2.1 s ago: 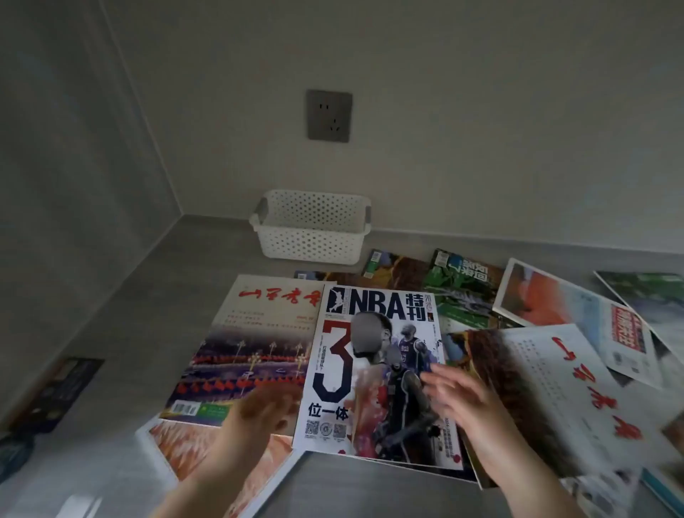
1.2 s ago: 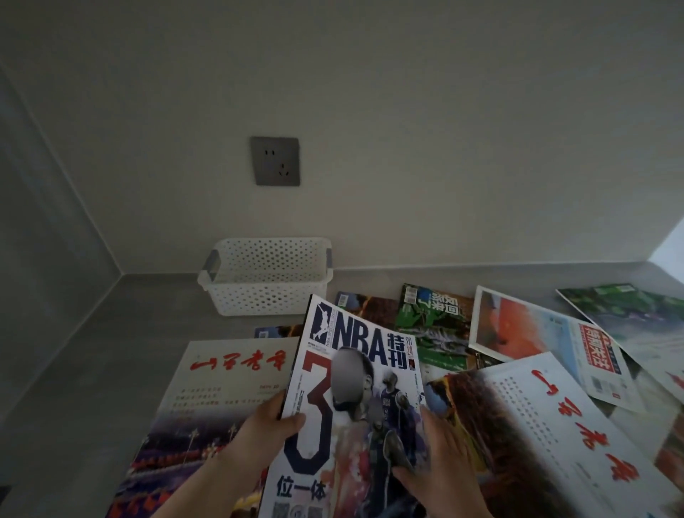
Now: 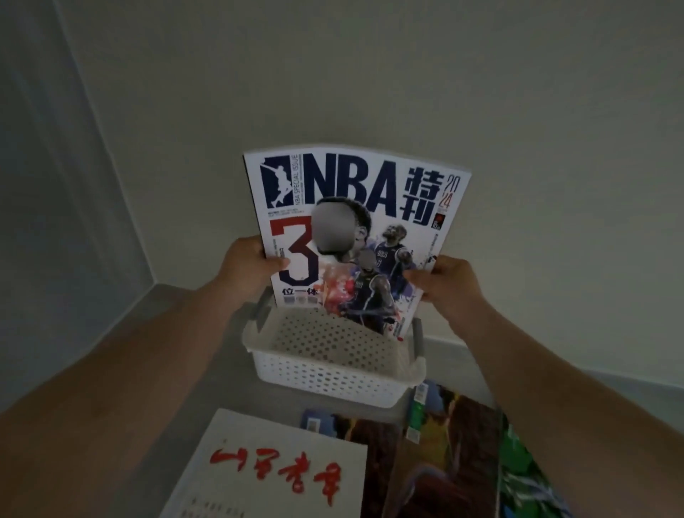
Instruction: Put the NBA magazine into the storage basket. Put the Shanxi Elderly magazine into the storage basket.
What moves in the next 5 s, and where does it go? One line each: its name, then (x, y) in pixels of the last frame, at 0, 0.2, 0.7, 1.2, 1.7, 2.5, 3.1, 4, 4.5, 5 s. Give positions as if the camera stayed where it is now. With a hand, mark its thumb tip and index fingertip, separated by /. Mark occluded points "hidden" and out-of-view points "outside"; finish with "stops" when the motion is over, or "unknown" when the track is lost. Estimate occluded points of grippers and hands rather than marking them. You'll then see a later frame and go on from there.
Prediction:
white NBA magazine: (351, 254) (345, 255) (348, 252) (351, 276) (351, 276) (351, 276) (351, 276) hidden hidden hidden
Shanxi Elderly magazine with purple night scene: (267, 481) (267, 481) (267, 481) (267, 481) (267, 481) (268, 494) (304, 377) (353, 264) stops
left hand: (287, 259)/(286, 243) (288, 263)/(288, 249) (292, 263)/(287, 252) (272, 262)/(258, 250) outside/(167, 507) outside (148, 478)/(164, 441) (279, 263)/(288, 247) (286, 261)/(281, 252) (287, 242)/(285, 249)
right hand: (402, 275)/(406, 279) (396, 275)/(396, 282) (402, 281)/(400, 287) (426, 292)/(432, 285) outside/(373, 517) outside outside/(364, 473) (402, 287)/(398, 272) (407, 286)/(405, 275) (414, 280)/(412, 287)

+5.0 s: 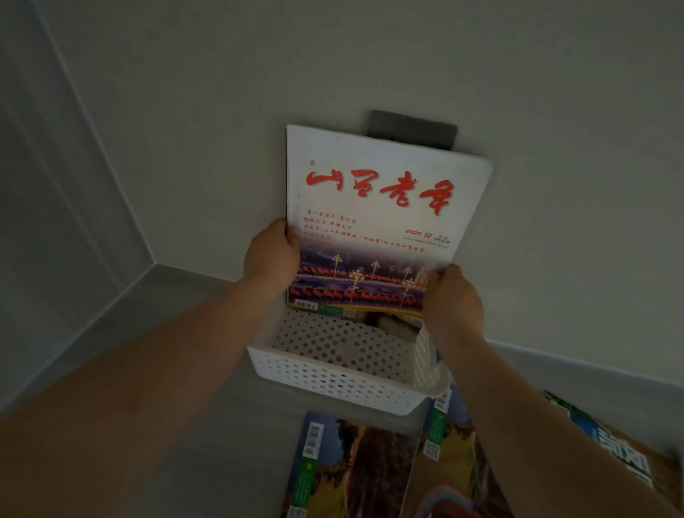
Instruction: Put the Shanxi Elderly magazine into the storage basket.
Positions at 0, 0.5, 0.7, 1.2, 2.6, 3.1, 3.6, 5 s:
Shanxi Elderly magazine with autumn forest cover: (454, 470) (454, 470) (454, 470) (454, 470) outside outside outside (360, 232)
left hand: (291, 220)/(290, 228) (294, 221)/(287, 227) (270, 257)/(256, 241) outside/(298, 510) outside outside outside (261, 229)/(260, 226)
right hand: (441, 268)/(439, 276) (427, 266)/(441, 279) (436, 286)/(461, 275) outside outside outside outside (402, 272)/(406, 250)

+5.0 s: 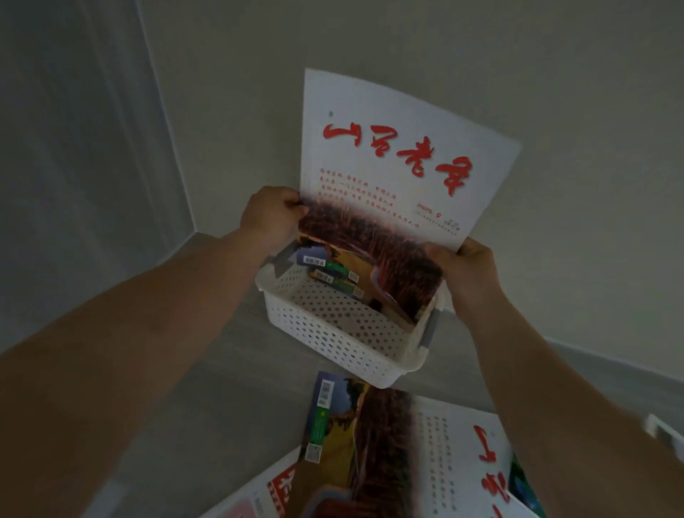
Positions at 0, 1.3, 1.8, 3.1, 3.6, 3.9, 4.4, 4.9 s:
Shanxi Elderly magazine with autumn forest cover: (387, 214) (388, 237) (385, 235) (381, 239) stops
Shanxi Elderly magazine with autumn forest cover: outside outside outside outside outside outside (501, 432) (419, 257)
left hand: (304, 205)/(302, 203) (317, 253)/(304, 229) (312, 249)/(297, 226) outside outside outside outside (313, 258)/(315, 242)
right hand: (421, 248)/(425, 231) (437, 272)/(437, 268) (432, 280)/(453, 264) outside outside outside outside (509, 324)/(511, 301)

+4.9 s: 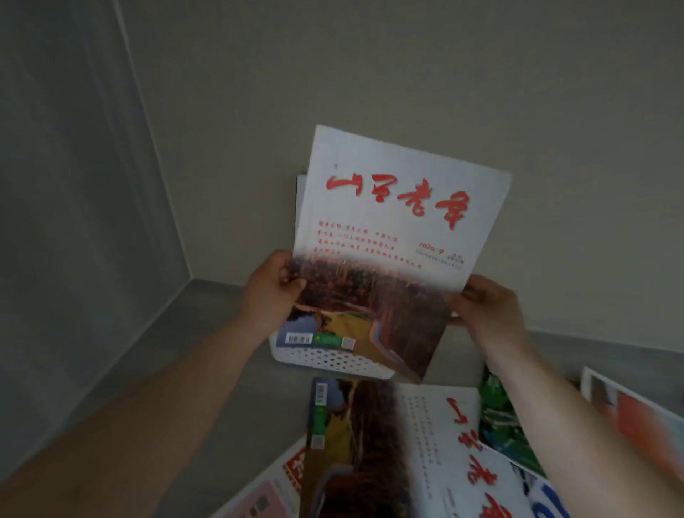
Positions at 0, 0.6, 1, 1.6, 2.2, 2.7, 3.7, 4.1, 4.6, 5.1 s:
Shanxi Elderly magazine with autumn forest cover: (379, 267) (339, 243) (340, 247) (343, 244) (360, 290) stops
Shanxi Elderly magazine with autumn forest cover: (401, 454) (401, 454) (401, 454) (401, 454) (401, 454) (429, 505) outside outside (451, 384) (365, 217)
left hand: (296, 273)/(297, 261) (291, 258)/(290, 256) (283, 255)/(284, 252) (295, 260)/(293, 254) (293, 428)/(289, 402) (325, 447)/(329, 460) (266, 506)/(290, 513) outside (306, 361)/(290, 314) (307, 223)/(309, 201)
right hand: (440, 296)/(435, 279) (395, 267)/(390, 254) (395, 273)/(395, 270) (402, 267)/(410, 257) (470, 464)/(475, 439) (489, 514)/(488, 471) (535, 454)/(515, 445) (466, 475)/(462, 455) (496, 385)/(510, 359) (411, 203)/(414, 187)

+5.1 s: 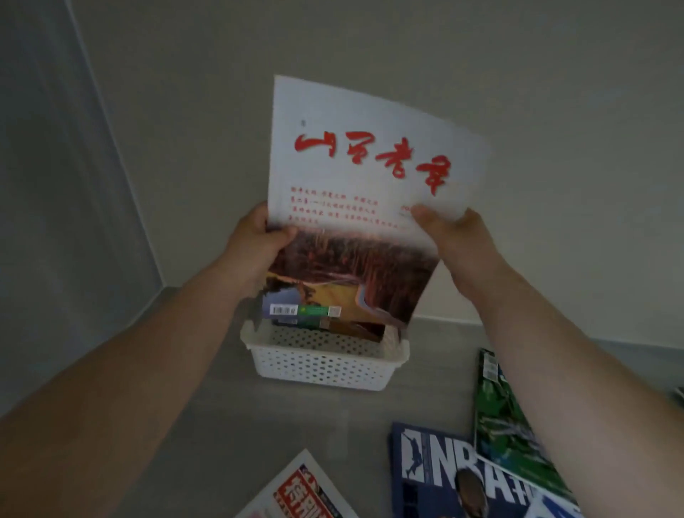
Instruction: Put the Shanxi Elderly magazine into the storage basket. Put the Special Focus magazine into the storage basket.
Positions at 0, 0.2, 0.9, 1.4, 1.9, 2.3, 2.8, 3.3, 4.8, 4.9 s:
Shanxi Elderly magazine with autumn forest cover: (358, 224) (351, 246) (340, 271) (338, 266) (338, 265) (351, 196) stops
pink Special Focus magazine: (297, 494) (297, 494) (297, 494) (297, 494) (297, 494) (297, 494) outside outside (335, 276) (335, 272)
left hand: (292, 229)/(293, 205) (294, 240)/(290, 220) (278, 269)/(275, 252) (280, 262)/(280, 248) (271, 272)/(257, 249) (195, 516)/(205, 486) outside outside (274, 262)/(269, 260) (273, 264)/(261, 252)
right hand: (407, 208)/(410, 190) (397, 252)/(396, 238) (394, 273)/(407, 259) (389, 271)/(393, 245) (396, 281)/(418, 259) (396, 458)/(404, 420) outside/(405, 486) (425, 482)/(410, 475) (381, 283)/(380, 268) (382, 285)/(381, 270)

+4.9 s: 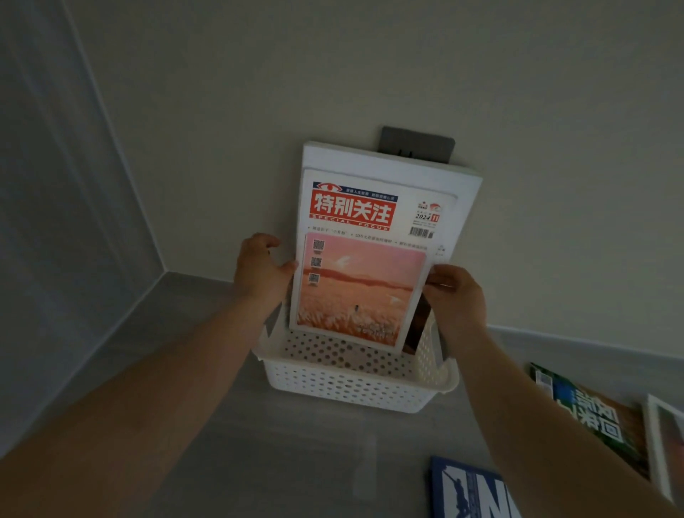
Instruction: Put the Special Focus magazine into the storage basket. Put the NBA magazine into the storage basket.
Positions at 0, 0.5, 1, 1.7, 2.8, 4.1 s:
navy blue NBA magazine: (472, 492) (472, 492) (472, 492) outside (383, 291) (370, 263)
left hand: (292, 255)/(277, 239) (311, 328)/(315, 297) outside outside (278, 306)/(291, 264) (301, 266)/(293, 238)
right hand: (425, 288)/(424, 268) (473, 337)/(457, 323) outside outside (494, 354)/(506, 341) (429, 267)/(456, 242)

